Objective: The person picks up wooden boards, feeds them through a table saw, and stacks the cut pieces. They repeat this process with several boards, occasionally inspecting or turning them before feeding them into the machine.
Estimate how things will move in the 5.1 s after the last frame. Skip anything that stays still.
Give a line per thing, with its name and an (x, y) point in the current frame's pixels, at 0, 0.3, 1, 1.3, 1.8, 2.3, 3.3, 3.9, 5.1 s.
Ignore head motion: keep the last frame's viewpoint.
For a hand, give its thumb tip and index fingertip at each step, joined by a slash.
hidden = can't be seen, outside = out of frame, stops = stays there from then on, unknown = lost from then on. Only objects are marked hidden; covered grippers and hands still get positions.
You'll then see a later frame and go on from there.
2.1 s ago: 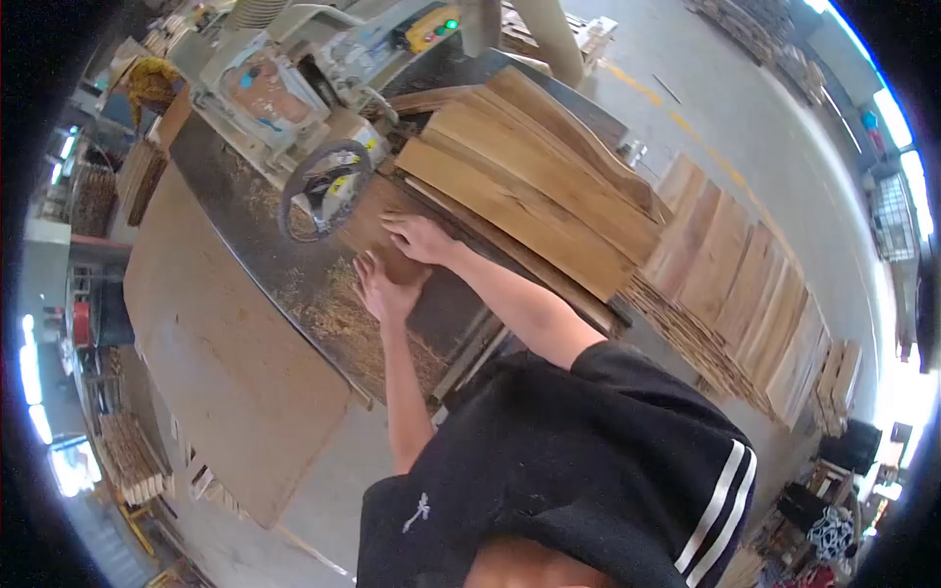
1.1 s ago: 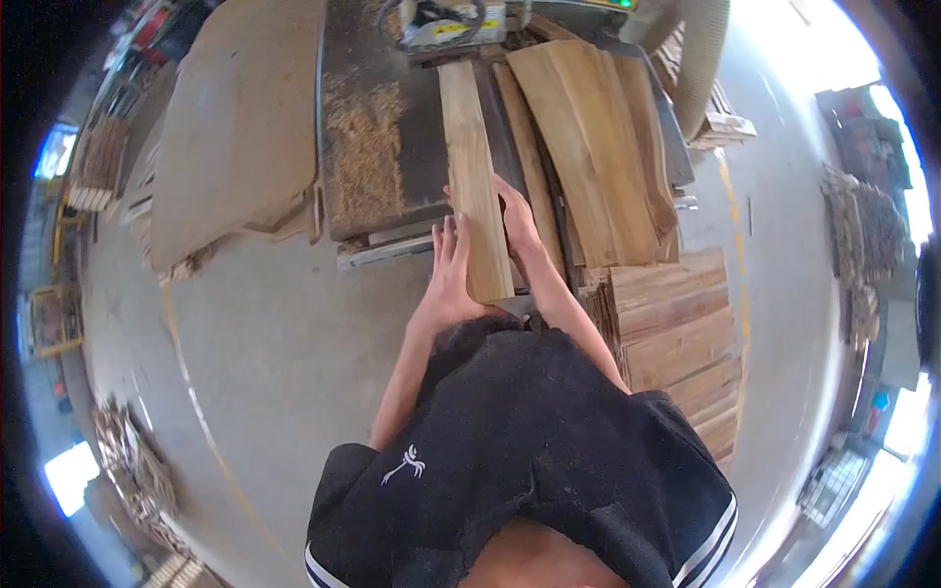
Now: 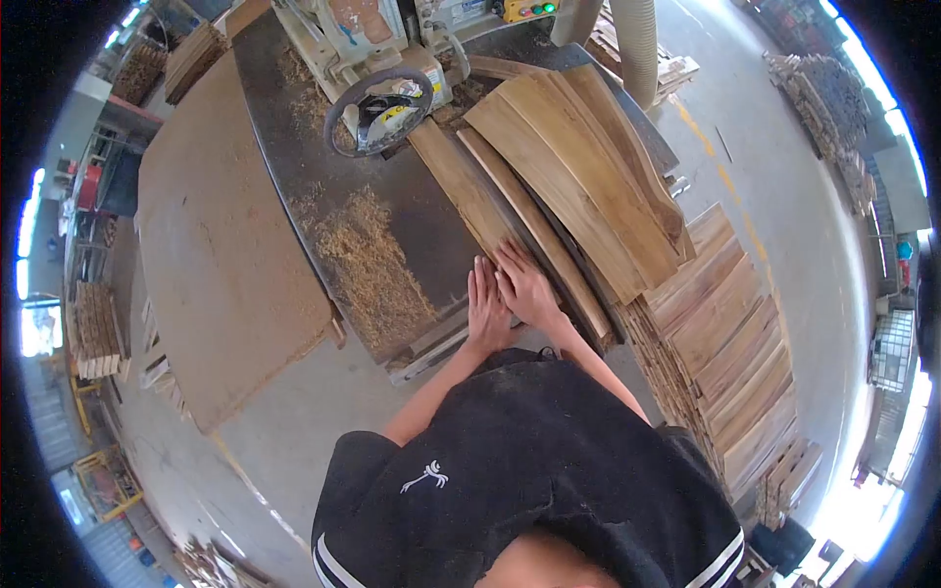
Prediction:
narrow pale board: (470, 203) (466, 199) (437, 143) (454, 159) (454, 159) hidden hidden hidden hidden
narrow tan board with rough edge: (595, 169) (595, 169) (595, 169) (595, 169) (564, 188) (485, 247) (463, 196) (437, 161) hidden
wide yellowish board: (556, 188) (556, 188) (556, 188) (556, 188) (556, 188) (556, 188) (556, 188) (556, 188) (565, 254)
left hand: (527, 325)/(500, 267) (523, 326)/(499, 260) (470, 235)/(442, 168) (473, 241)/(450, 213) (601, 352)/(591, 319) (545, 340)/(496, 310) (504, 293)/(475, 233) (470, 228)/(437, 173) (617, 399)/(554, 331)
right hand: (502, 273)/(499, 250) (503, 274)/(501, 253) (433, 178)/(435, 161) (497, 183)/(506, 155) (579, 219)/(592, 198) (508, 252)/(492, 255) (478, 240)/(473, 220) (436, 179)/(434, 163) (564, 236)/(539, 239)

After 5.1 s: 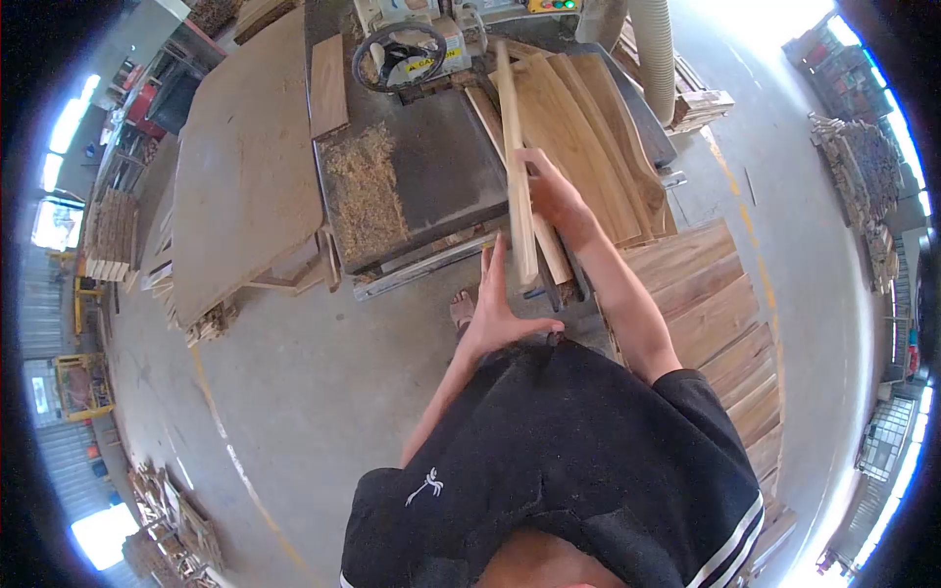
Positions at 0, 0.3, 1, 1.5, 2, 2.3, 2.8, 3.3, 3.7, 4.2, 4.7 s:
wide reddish-brown board: (328, 85) (328, 85) (328, 85) (328, 85) (328, 85) (328, 85) (323, 79) (329, 132) (358, 167) (433, 185) (442, 174)
wide yellowish board: (516, 165) (501, 184) (456, 187) (443, 141) (422, 113) (411, 104) (409, 107) (404, 98) (404, 90) hidden hidden
left hand: (556, 328)/(498, 238) (522, 318)/(464, 248) (491, 292)/(459, 234) (466, 231)/(432, 175) (449, 194)/(420, 151) (433, 162)/(409, 125) (352, 114)/(314, 113) (300, 191)/(345, 153) (340, 241)/(393, 194) (498, 307)/(451, 249) (479, 280)/(452, 228)
right hand: (520, 153)/(504, 164) (536, 177)/(481, 183) (488, 233)/(490, 214) (458, 188)/(463, 165) (442, 149)/(445, 133) (434, 130)/(436, 115) (430, 123)/(429, 106) (422, 106)/(422, 105) (463, 166)/(457, 173) (471, 230)/(475, 215) (480, 227)/(486, 214)

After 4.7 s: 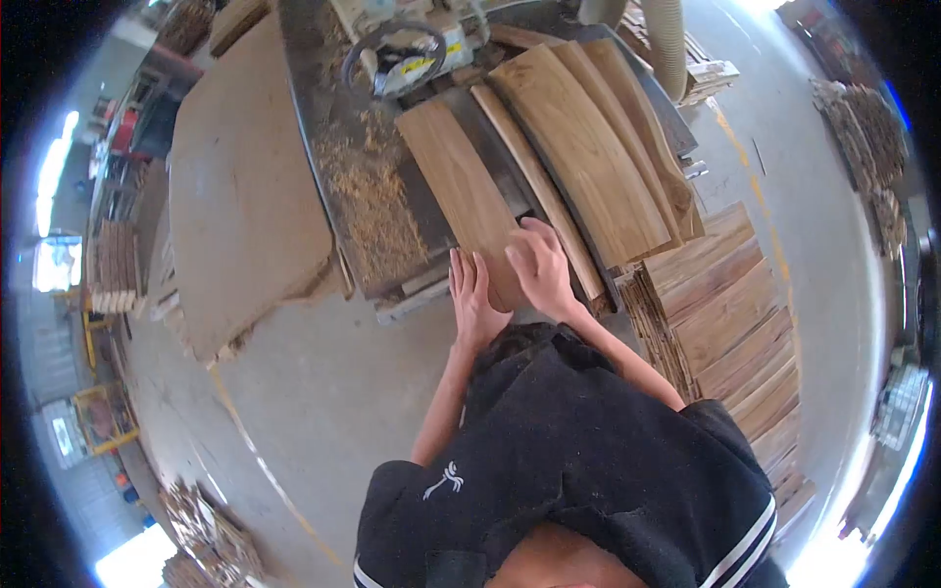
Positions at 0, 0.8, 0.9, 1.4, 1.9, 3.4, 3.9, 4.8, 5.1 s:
wide reddish-brown board: (463, 198) (449, 119) (449, 109) (444, 104) (428, 93) hidden hidden hidden hidden
wide tan grained board: (588, 151) (588, 151) (588, 151) (580, 148) (578, 144) (491, 205) (477, 197) (461, 164) (445, 142)
left hand: (509, 299)/(477, 250) (483, 204)/(448, 146) (477, 192)/(444, 135) (462, 151)/(406, 113) (504, 242)/(456, 211) (539, 342)/(510, 275) (511, 319)/(470, 255) (492, 273)/(459, 228) (466, 219)/(436, 178)
right hand: (510, 252)/(513, 236) (461, 157)/(456, 138) (457, 146)/(453, 127) (555, 138)/(563, 113) (605, 149)/(623, 156) (509, 227)/(513, 209) (502, 224)/(502, 200) (482, 193)/(479, 171) (455, 144)/(453, 125)

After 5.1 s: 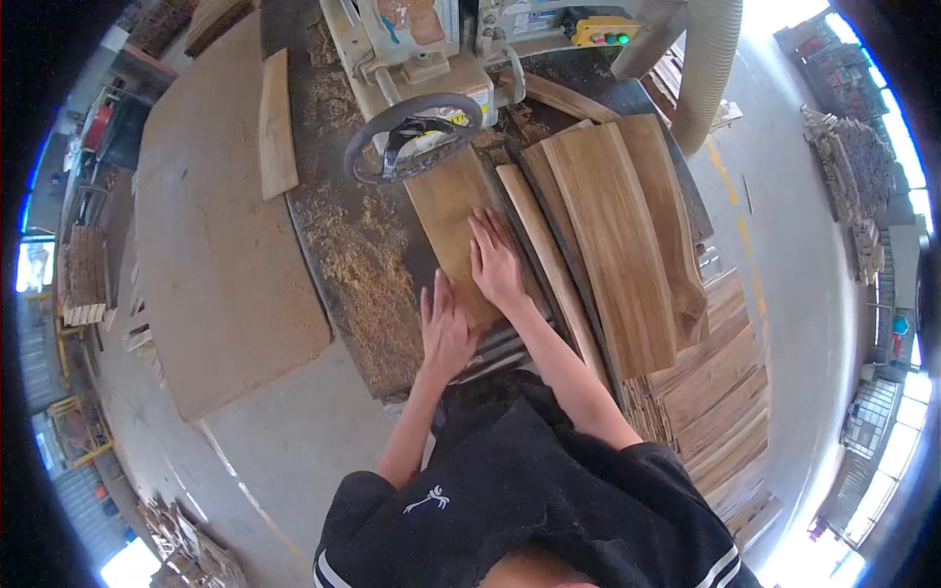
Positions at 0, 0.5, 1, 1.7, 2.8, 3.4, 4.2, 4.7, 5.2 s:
wide tan grained board: (463, 235) (436, 211) (413, 186) hidden hidden hidden hidden hidden hidden
pale tapered board with bark edge: (276, 125) (276, 125) (271, 125) (295, 135) (498, 308) (496, 258) (485, 226) (476, 223) (481, 248)
left hand: (484, 329)/(453, 283) (458, 272)/(424, 225) (283, 164)/(251, 167) (356, 164)/(301, 167) (530, 395)/(510, 361) (537, 335)/(497, 299) (519, 280)/(476, 259) (474, 266)/(462, 245) (449, 334)/(443, 317)
right hand: (476, 242)/(474, 218) (474, 209)/(467, 211) (404, 293)/(399, 299) (439, 352)/(434, 341) (538, 413)/(525, 405) (526, 364)/(518, 377) (499, 306)/(497, 322) (465, 283)/(467, 259) (468, 321)/(495, 280)

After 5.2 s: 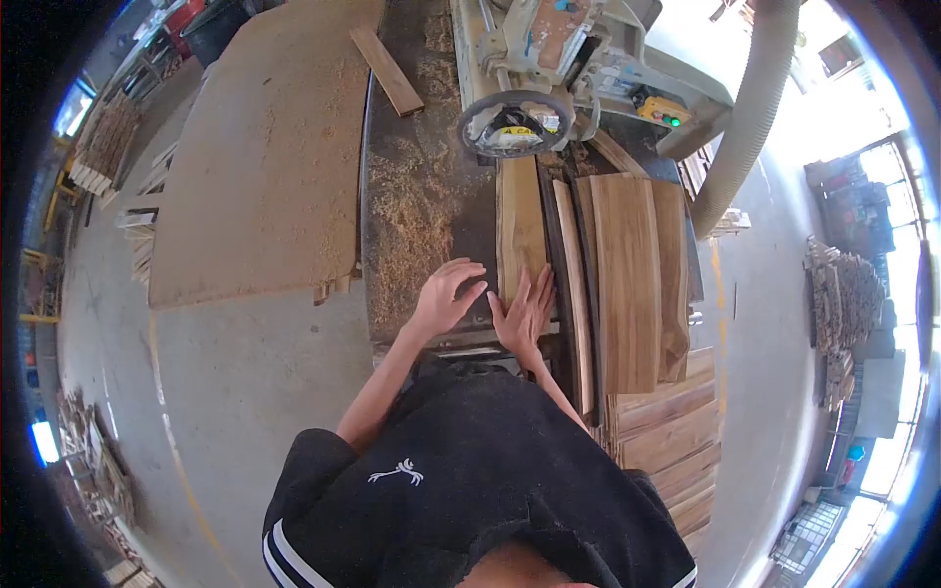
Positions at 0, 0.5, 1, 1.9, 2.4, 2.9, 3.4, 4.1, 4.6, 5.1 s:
pale tapered board with bark edge: (520, 238) (523, 285) (525, 336) (525, 294) (521, 275) (514, 243) (508, 215) (504, 197) (498, 177) hidden
narrow brown board: (385, 69) (385, 69) (385, 69) (385, 69) (385, 69) (385, 69) (385, 69) (385, 69) (398, 82) (423, 124)
left hand: (482, 285)/(481, 271) (509, 357)/(510, 346) (535, 449)/(527, 392) (516, 396)/(517, 351) (517, 376)/(515, 332) (513, 349)/(507, 307) (510, 297)/(505, 256) (487, 227)/(483, 196) (427, 122)/(416, 128) (437, 194)/(411, 182)
right hand: (491, 292)/(529, 262) (502, 378)/(533, 336) (545, 396)/(537, 383) (532, 375)/(553, 346) (523, 342)/(539, 316) (517, 314)/(532, 289) (514, 260)/(527, 236) (505, 205)/(519, 180) (506, 278)/(513, 249) (512, 274)/(516, 252)

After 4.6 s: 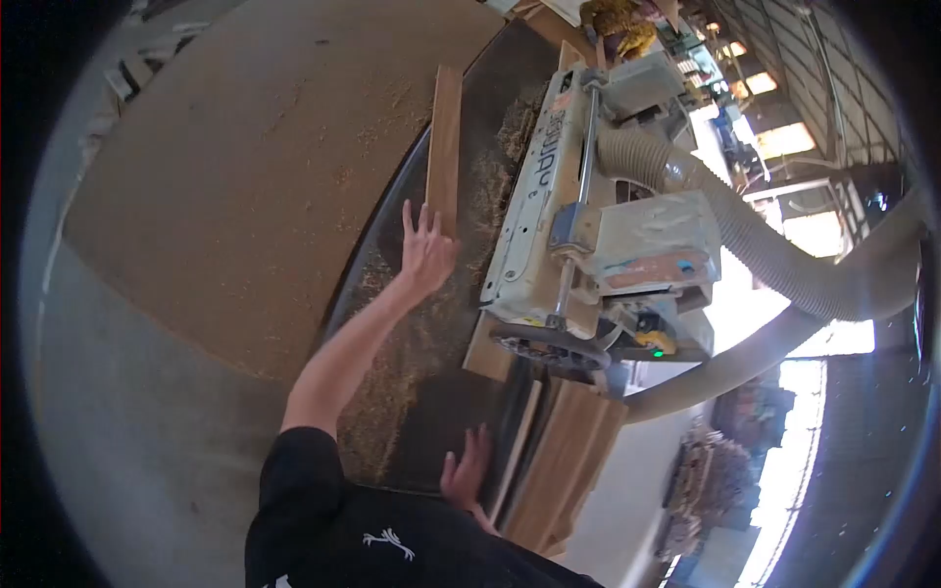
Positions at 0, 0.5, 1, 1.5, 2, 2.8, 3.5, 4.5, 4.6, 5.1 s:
narrow brown board: (444, 151) (441, 224) (403, 392) (457, 462) (478, 432) (499, 393) (515, 364) hidden hidden hidden
pale cream board: hidden hidden hidden hidden (603, 197) (603, 197) (400, 336) outside outside outside
thin wooden strip: (515, 448) (515, 448) (515, 448) (515, 448) (515, 448) (515, 448) (515, 448) (500, 445) (502, 444) (451, 439)
left hand: (456, 250)/(439, 243) (425, 346)/(406, 317) (385, 471)/(412, 477) (460, 547)/(447, 522) (473, 520)/(464, 473) (479, 402)/(481, 370) (378, 364)/(351, 320) (422, 553)/(417, 535) (416, 549)/(403, 530) (378, 549)/(362, 515)
right hand: (451, 453)/(470, 431) (460, 457)/(473, 441) (414, 538)/(442, 515) (434, 558)/(429, 540) (444, 510)/(428, 513) (479, 423)/(466, 429) (472, 403)/(465, 404) (499, 529)/(510, 519) (501, 527)/(508, 518) (477, 501)/(474, 496)

